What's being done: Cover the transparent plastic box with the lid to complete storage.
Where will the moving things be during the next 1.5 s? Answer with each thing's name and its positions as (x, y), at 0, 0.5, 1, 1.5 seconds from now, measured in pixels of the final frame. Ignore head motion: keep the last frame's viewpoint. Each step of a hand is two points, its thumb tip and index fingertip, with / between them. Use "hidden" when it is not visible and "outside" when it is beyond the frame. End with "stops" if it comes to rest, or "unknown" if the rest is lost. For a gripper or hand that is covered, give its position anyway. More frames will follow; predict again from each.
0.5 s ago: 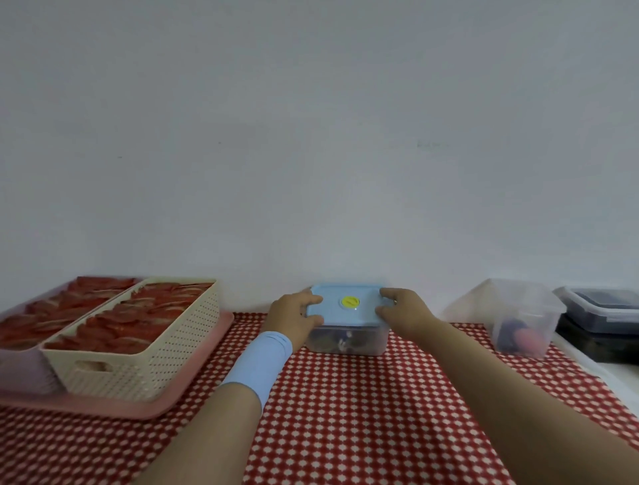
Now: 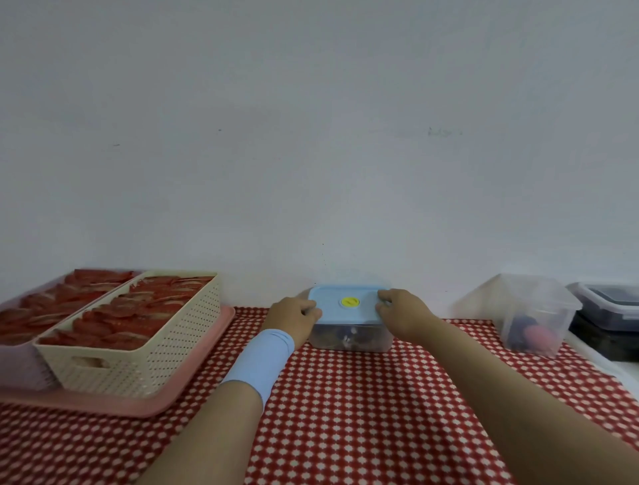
left hand: (317, 307)/(314, 303) (326, 305)/(327, 292) (328, 308)/(318, 289) (312, 304)/(318, 292)
right hand: (382, 301)/(381, 295) (374, 308)/(380, 297) (372, 307)/(380, 291) (367, 312)/(378, 308)

